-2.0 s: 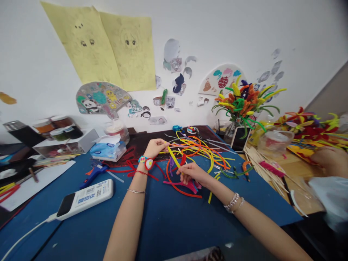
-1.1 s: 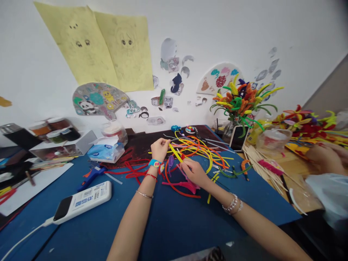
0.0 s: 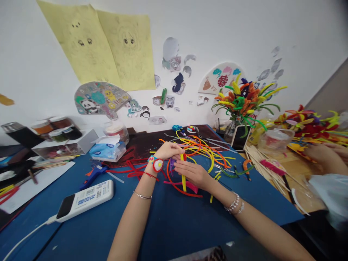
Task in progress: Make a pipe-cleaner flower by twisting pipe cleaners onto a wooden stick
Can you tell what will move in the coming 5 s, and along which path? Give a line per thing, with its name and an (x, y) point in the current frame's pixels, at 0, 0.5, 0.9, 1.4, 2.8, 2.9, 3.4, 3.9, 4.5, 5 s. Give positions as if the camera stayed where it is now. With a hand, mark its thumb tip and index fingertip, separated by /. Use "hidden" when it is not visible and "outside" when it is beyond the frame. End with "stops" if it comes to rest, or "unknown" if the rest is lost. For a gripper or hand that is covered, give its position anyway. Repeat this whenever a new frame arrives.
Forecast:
yellow pipe cleaner: (183, 171) (185, 158) (187, 155) (187, 152) (193, 150) (193, 151) (190, 153) stops
left hand: (185, 151)/(184, 153) (183, 147)/(183, 147) (185, 148)/(186, 149) (185, 146)/(184, 148) (195, 149)/(197, 147) (194, 148)/(196, 148) (189, 144)/(191, 144) (191, 147)/(193, 150) (192, 149)/(193, 151) (191, 148)/(192, 148)
right hand: (184, 175)/(175, 171) (185, 167)/(180, 165) (193, 157)/(192, 167) (194, 155)/(191, 160) (196, 154)/(192, 158) (196, 154)/(192, 156) (194, 152)/(188, 153) (188, 159)/(183, 160) (187, 163)/(184, 165) (186, 162)/(186, 169)

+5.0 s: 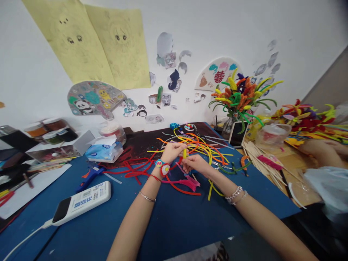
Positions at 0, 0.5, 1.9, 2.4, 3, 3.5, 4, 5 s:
yellow pipe cleaner: (185, 154) (185, 154) (191, 152) (189, 153) (184, 154) (188, 150) (190, 150) (173, 140)
left hand: (187, 146)/(189, 147) (186, 147)/(188, 147) (191, 154)/(189, 157) (193, 155)/(190, 157) (188, 150)/(186, 157) (190, 150)/(189, 156) (192, 152)/(190, 157) (171, 140)/(169, 147)
right hand: (183, 160)/(183, 167) (184, 160)/(185, 167) (191, 154)/(191, 156) (191, 153)/(190, 151) (190, 153)/(188, 152) (189, 152)/(188, 150) (192, 151)/(191, 149) (198, 136)/(198, 137)

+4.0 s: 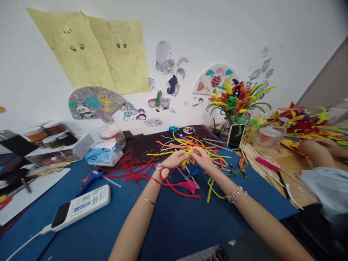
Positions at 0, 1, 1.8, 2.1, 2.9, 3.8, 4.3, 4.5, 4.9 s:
yellow pipe cleaner: (189, 152) (173, 143) (163, 140) (165, 139) (156, 133) (159, 134) (164, 135) stops
black-handled scissors: hidden hidden (199, 134) (195, 136) (175, 146) (177, 161) (184, 159) (185, 158) (180, 162)
left hand: (191, 155)/(189, 159) (171, 143)/(169, 150) (162, 138)/(161, 146) (163, 138)/(162, 146) (154, 134)/(156, 143) (157, 132)/(160, 141) (163, 132)/(163, 141) stops
right hand: (191, 154)/(190, 152) (196, 139)/(197, 140) (201, 132)/(202, 134) unknown

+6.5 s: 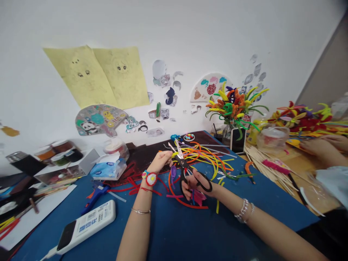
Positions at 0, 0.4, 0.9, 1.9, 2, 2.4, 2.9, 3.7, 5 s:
yellow pipe cleaner: (175, 154) (176, 158) (175, 158) (176, 158) (176, 158) (166, 156) (169, 150) (190, 160) (189, 161)
black-handled scissors: (185, 167) (187, 168) (185, 170) (184, 169) (184, 169) (200, 159) (199, 155) (197, 148) (197, 148)
left hand: (172, 153)/(167, 161) (174, 157)/(171, 167) (173, 156)/(170, 167) (174, 158)/(168, 166) (174, 158)/(167, 165) (165, 154)/(159, 163) (166, 148)/(164, 160) (188, 157)/(183, 165) (189, 157)/(188, 165)
right hand: (194, 169)/(189, 189) (197, 173)/(190, 192) (190, 179)/(190, 191) (198, 177)/(187, 193) (197, 176)/(189, 194) (208, 161)/(201, 180) unknown

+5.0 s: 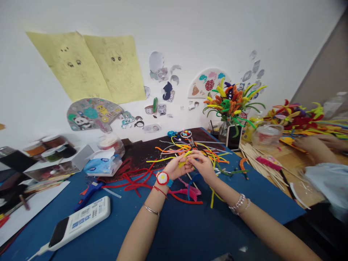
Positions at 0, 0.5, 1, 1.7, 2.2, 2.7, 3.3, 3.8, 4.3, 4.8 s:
yellow pipe cleaner: (185, 157) (185, 158) (188, 159) (191, 154) (189, 154) (188, 155) (170, 161) (175, 168) (181, 163) (182, 165)
left hand: (185, 153)/(184, 162) (186, 153)/(182, 162) (189, 156)/(192, 161) (189, 155)/(189, 162) (188, 155)/(189, 161) (189, 158)/(188, 164) (171, 166)/(173, 160) (170, 166)/(170, 165) (185, 167)/(185, 171) (183, 166)/(184, 166)
right hand: (191, 159)/(188, 158) (192, 157)/(189, 156) (194, 156)/(191, 154) (196, 154)/(194, 151) (194, 156)/(192, 153) (192, 159)/(192, 153) (190, 163)/(189, 160) (186, 167)/(184, 165) (187, 166)/(184, 163) (188, 163)/(186, 163)

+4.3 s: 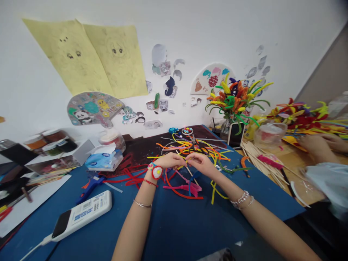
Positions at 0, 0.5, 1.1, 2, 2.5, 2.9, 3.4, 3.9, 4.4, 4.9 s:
yellow pipe cleaner: (183, 159) (184, 161) (185, 156) (187, 155) (189, 162) (189, 160) (188, 156) (185, 156) (191, 159) (193, 160)
left hand: (187, 164)/(187, 167) (185, 162)/(186, 162) (184, 155)/(184, 155) (188, 154)/(189, 153) (186, 160)/(188, 159) (188, 159)/(187, 158) (188, 153)/(186, 155) (184, 155)/(180, 160) (188, 157)/(193, 157) (191, 159)/(193, 158)
right hand: (189, 162)/(186, 160) (190, 160)/(188, 160) (190, 159)/(188, 161) (189, 160)/(187, 162) (192, 167)/(192, 170) (193, 165)/(192, 169) (191, 160)/(191, 164) (188, 162)/(188, 165) (190, 166)/(194, 170) (190, 165)/(195, 167)

